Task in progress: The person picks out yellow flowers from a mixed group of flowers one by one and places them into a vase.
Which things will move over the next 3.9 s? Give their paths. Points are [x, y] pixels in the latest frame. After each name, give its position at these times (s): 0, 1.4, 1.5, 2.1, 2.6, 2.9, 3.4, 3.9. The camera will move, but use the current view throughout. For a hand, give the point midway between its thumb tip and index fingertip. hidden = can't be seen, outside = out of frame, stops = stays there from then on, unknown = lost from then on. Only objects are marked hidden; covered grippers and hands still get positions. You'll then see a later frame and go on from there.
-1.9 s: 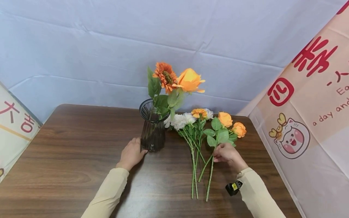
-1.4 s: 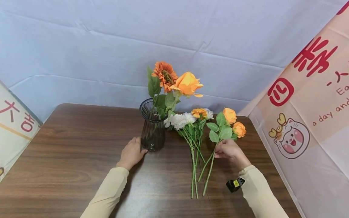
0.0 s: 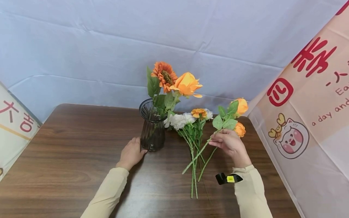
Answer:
yellow-orange rose with broad leaves: [220, 129] [223, 114] [223, 111] [224, 102] [223, 99] [219, 99] [219, 98] [214, 96]
right hand: [218, 136] [224, 118] [225, 116] [221, 107] [222, 104] [218, 102] [214, 101] [207, 98]

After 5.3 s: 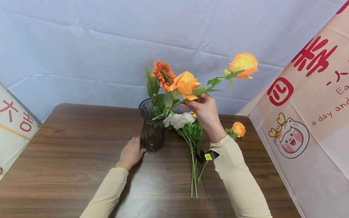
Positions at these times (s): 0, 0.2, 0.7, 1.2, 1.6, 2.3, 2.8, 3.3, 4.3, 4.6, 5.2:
yellow-orange rose with broad leaves: [201, 93] [199, 92] [194, 94] [190, 96] [187, 97] [186, 99] stops
right hand: [191, 95] [189, 96] [182, 103] [177, 107] [174, 111] [174, 114] [179, 117] [188, 121] [205, 143] [207, 147] [205, 147]

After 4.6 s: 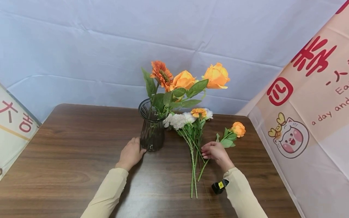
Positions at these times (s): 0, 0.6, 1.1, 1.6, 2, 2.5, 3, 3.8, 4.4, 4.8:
yellow-orange carnation with thin stem: [198, 139] [198, 139] [199, 139] [199, 139] [200, 139] [201, 137] [202, 135] [205, 134] [210, 134] [211, 133]
right hand: [206, 147] [204, 148] [204, 148] [203, 150] [204, 149] [205, 148] [206, 145] [207, 144] [211, 142] [212, 140]

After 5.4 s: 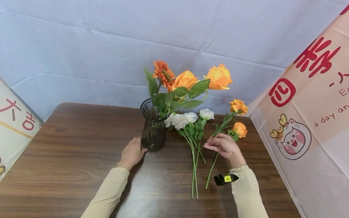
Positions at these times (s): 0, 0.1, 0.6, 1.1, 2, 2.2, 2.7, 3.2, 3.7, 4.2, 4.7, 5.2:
yellow-orange carnation with thin stem: [215, 133] [215, 133] [217, 132] [219, 129] [224, 114] [226, 112] [230, 108] [231, 106] [228, 104] [224, 103] [218, 102] [213, 101]
right hand: [214, 139] [214, 139] [213, 137] [214, 133] [219, 117] [221, 115] [224, 109] [222, 107] [214, 107] [208, 105] [202, 106] [196, 106]

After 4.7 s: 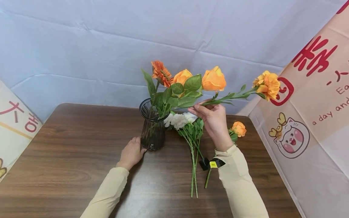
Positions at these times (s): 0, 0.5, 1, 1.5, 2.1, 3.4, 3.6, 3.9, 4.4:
yellow-orange carnation with thin stem: [216, 101] [211, 101] [206, 101] [202, 100] [196, 99] [196, 100] [195, 101] stops
right hand: [200, 105] [194, 105] [190, 106] [184, 106] [179, 108] [180, 108] [178, 109] stops

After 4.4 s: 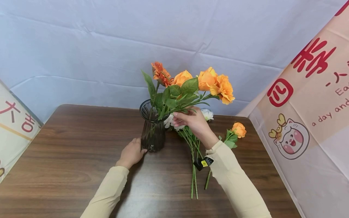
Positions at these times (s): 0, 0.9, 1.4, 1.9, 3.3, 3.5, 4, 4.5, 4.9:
small round orange peony: [227, 139] [227, 139] [227, 139] [227, 139] [220, 149] [220, 149] [220, 149] stops
right hand: [177, 112] [200, 123] [214, 134] [222, 147] [222, 153] [222, 153] [221, 155] [222, 153] [222, 149]

